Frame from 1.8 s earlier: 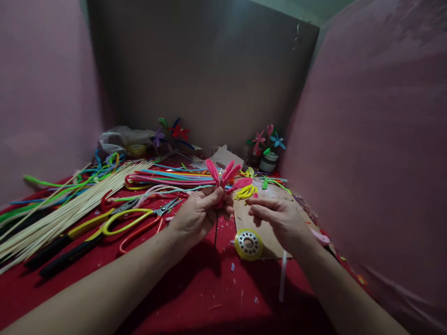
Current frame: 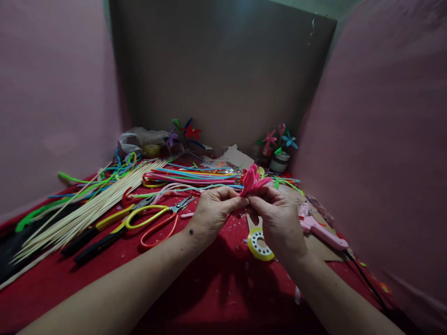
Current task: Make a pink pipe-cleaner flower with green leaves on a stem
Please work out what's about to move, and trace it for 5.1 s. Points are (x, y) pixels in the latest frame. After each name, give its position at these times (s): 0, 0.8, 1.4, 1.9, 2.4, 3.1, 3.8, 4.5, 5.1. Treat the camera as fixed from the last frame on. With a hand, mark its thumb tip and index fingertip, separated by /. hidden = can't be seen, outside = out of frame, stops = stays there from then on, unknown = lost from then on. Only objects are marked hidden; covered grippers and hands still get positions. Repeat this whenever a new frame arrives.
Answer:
pink pipe-cleaner flower on stem: (251, 183) (255, 187) (257, 195) (237, 172) (235, 170) (247, 183) (246, 182) (240, 177) (222, 164)
pink hot glue gun: (318, 229) (318, 229) (318, 229) (318, 229) (318, 229) (318, 229) (318, 229) (309, 222) (334, 156)
pink pipe-cleaner petal: hidden hidden hidden (269, 200) (274, 176) (260, 185) (257, 192) (262, 183) (240, 171)
left hand: (249, 200)/(245, 205) (252, 207)/(246, 212) (257, 219)/(257, 220) (245, 190)/(241, 192) (242, 190)/(239, 191) (253, 198)/(255, 196) (251, 198)/(248, 202) (244, 191)/(243, 196) (227, 178)/(227, 182)
right hand: (248, 198)/(248, 197) (250, 203)/(246, 201) (255, 213)/(252, 218) (274, 197)/(269, 199) (272, 187)/(270, 184) (255, 194)/(254, 189) (255, 195)/(256, 194) (319, 233)/(311, 213) (321, 176)/(312, 168)

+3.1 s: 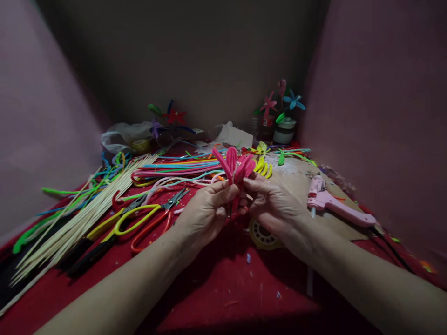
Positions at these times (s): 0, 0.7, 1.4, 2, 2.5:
pink pipe-cleaner flower on stem: (232, 168) (230, 168) (219, 163) (195, 150) (199, 154)
pink hot glue gun: (332, 204) (332, 204) (321, 199) (356, 104) hidden
pink pipe-cleaner petal: (249, 168) (247, 177) (247, 167) (220, 155) (218, 158)
left hand: (240, 188)/(246, 182) (237, 188)/(238, 191) (227, 181)/(227, 187) (205, 167)/(207, 172) (207, 169)/(207, 173)
right hand: (244, 181)/(244, 174) (247, 181)/(248, 179) (334, 210)/(323, 188) (333, 143)/(318, 133) unknown

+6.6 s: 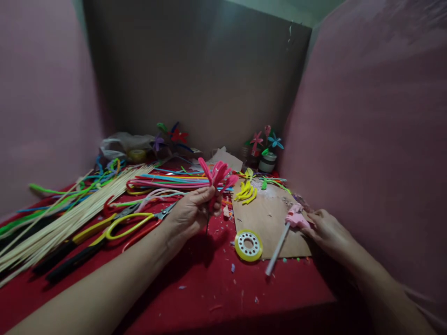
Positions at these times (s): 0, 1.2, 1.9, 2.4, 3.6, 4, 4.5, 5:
pink pipe-cleaner flower on stem: (214, 176) (227, 184) (220, 190) (227, 189) (235, 191) (240, 188) (236, 187) (238, 193)
left hand: (215, 189)/(217, 192) (228, 201)/(224, 204) (232, 211)/(229, 209) (233, 217)/(230, 213) (235, 212)/(234, 211) (233, 206)/(234, 219) (229, 202)/(232, 211) (230, 210)/(233, 219)
right hand: (299, 223)/(300, 222) (228, 199)/(229, 200) (226, 203)/(231, 201) (226, 208)/(226, 199) (228, 204)/(226, 196) (232, 203)/(231, 209) (233, 208)/(227, 206) (233, 212)/(233, 208)

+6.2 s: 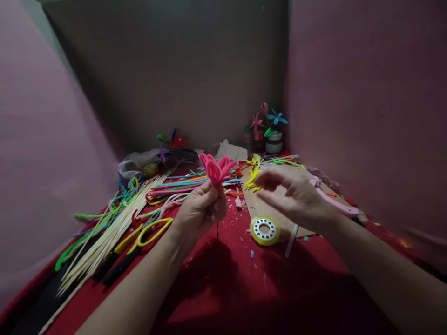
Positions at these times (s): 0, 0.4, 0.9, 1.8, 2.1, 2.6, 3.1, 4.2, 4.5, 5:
pink pipe-cleaner flower on stem: (217, 172) (216, 171) (216, 171) (205, 168) (222, 174) (230, 179) (231, 181) (239, 179) (239, 181) (234, 180)
yellow tape roll: (265, 230) (263, 230) (242, 201) (237, 189) (245, 203) (243, 209) stops
left hand: (222, 190)/(221, 197) (218, 185)/(220, 192) (219, 185)/(224, 189) (212, 180)/(213, 187) (226, 187)/(225, 196) (232, 193)/(231, 201) (229, 191)/(230, 200) (236, 201)/(233, 188) (232, 202)/(237, 200) (230, 196)/(233, 196)
right hand: (260, 195)/(255, 190) (258, 245)/(251, 215) (240, 212)/(240, 185) (237, 192)/(241, 197) (234, 190)/(236, 192) (229, 197)/(233, 198) (228, 201)/(229, 196) (233, 195)/(234, 191) (231, 196)/(232, 191) (232, 196)/(229, 196)

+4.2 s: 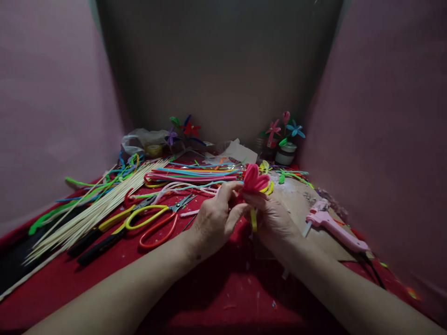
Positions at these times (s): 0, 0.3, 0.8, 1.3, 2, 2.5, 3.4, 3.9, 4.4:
left hand: (246, 204)/(245, 190) (240, 204)/(244, 204) (241, 197)/(243, 198) (243, 199)/(241, 204) (244, 201)/(238, 214) (246, 199)/(241, 212) (251, 204)/(251, 210) (248, 198)/(245, 205) (250, 199)/(245, 204)
right hand: (245, 198)/(246, 193) (242, 198)/(243, 193) (245, 199)/(240, 198) (245, 199)/(241, 201) (246, 196)/(245, 190) (252, 194)/(246, 195) (253, 195)/(247, 193) (252, 194)/(250, 190) (250, 194)/(248, 194)

